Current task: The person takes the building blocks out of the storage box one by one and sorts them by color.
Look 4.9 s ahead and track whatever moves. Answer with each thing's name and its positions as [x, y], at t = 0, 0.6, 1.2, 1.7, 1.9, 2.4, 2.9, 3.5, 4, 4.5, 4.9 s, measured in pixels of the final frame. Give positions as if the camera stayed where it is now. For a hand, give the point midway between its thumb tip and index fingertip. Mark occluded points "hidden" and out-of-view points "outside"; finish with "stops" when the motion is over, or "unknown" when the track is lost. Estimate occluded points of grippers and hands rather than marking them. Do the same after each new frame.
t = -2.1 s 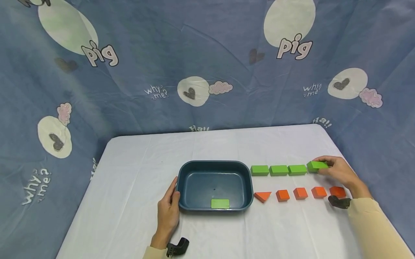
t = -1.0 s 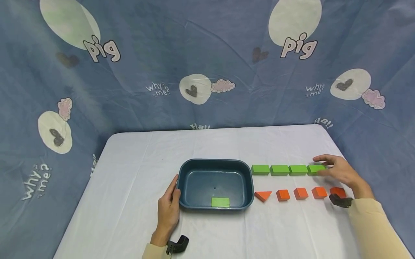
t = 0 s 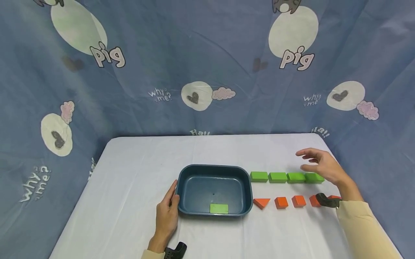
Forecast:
right hand: [290, 161] [277, 157] [247, 155] [226, 156] [219, 157] [210, 163] [202, 174] [202, 191] [201, 201] [204, 208] [208, 205]

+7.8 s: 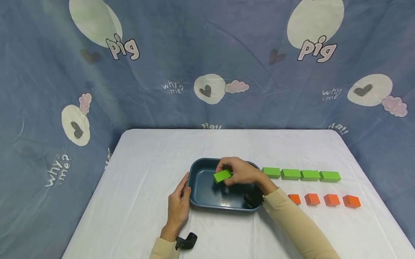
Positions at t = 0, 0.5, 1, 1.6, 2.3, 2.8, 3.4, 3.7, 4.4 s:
green rectangular block: [222, 176] [228, 166] [243, 152] [260, 146] [273, 149] [274, 154] [276, 159] stops
right hand: [215, 177] [220, 167] [234, 154] [251, 148] [263, 150] [265, 156] [266, 160] [267, 161] [268, 156]

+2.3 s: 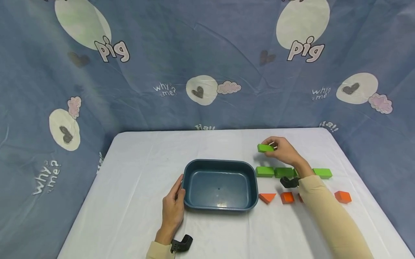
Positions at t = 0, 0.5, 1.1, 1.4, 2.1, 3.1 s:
green rectangular block: [266, 148] [267, 153] [269, 158] stops
right hand: [256, 150] [258, 155] [260, 159] [260, 160] [261, 155] [258, 155]

